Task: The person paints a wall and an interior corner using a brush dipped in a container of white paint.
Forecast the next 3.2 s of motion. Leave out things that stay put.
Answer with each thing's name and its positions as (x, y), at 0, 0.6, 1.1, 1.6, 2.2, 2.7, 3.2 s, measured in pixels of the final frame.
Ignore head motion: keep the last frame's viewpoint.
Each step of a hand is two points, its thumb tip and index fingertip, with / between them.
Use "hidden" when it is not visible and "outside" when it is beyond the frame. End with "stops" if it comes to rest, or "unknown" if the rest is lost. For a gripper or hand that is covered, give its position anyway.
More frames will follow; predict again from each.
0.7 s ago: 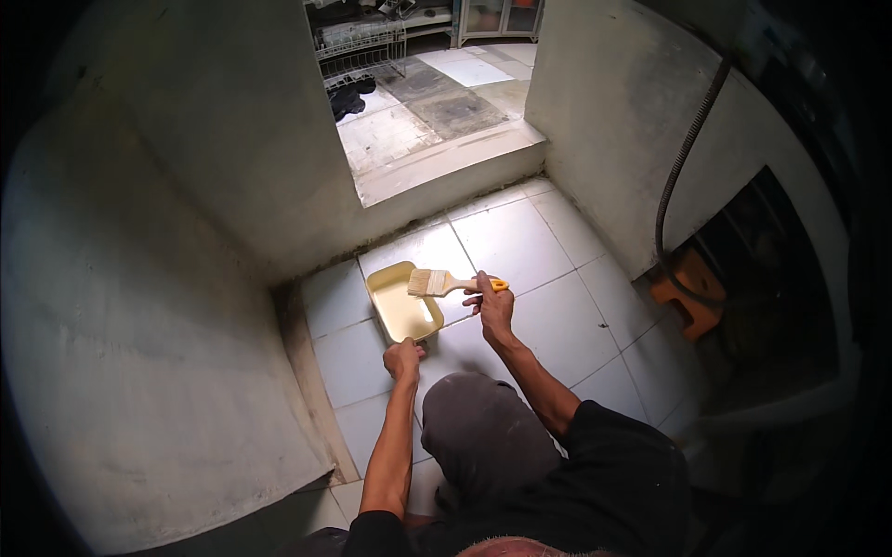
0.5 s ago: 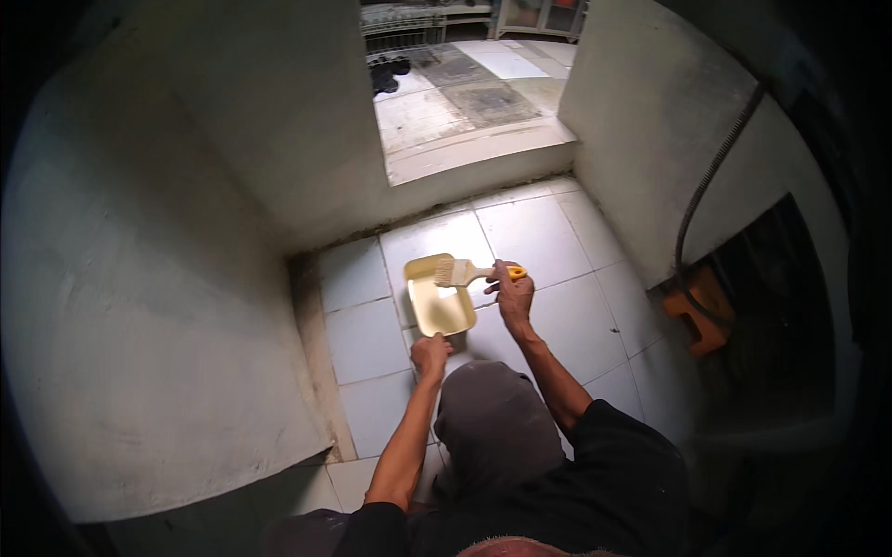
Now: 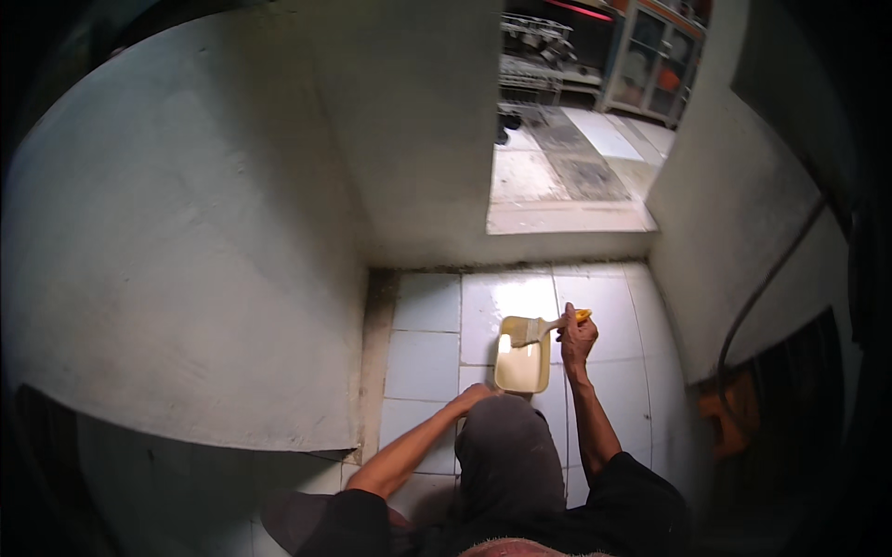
paintbrush with yellow-tipped handle: (546, 327) (533, 314) (560, 337) (538, 342) (532, 344) (544, 342) (541, 353)
left hand: (498, 400)/(484, 404) (450, 412)/(447, 419) (437, 401)/(434, 408) (436, 420)/(430, 425) (425, 478)/(433, 468) (410, 493)/(409, 500) (329, 518)/(335, 517)
right hand: (568, 304)/(563, 319) (552, 282)/(547, 300) (557, 304)/(561, 318) (536, 327)/(547, 335) (531, 334)/(539, 345) (551, 330)/(557, 342) (542, 341)/(552, 351)

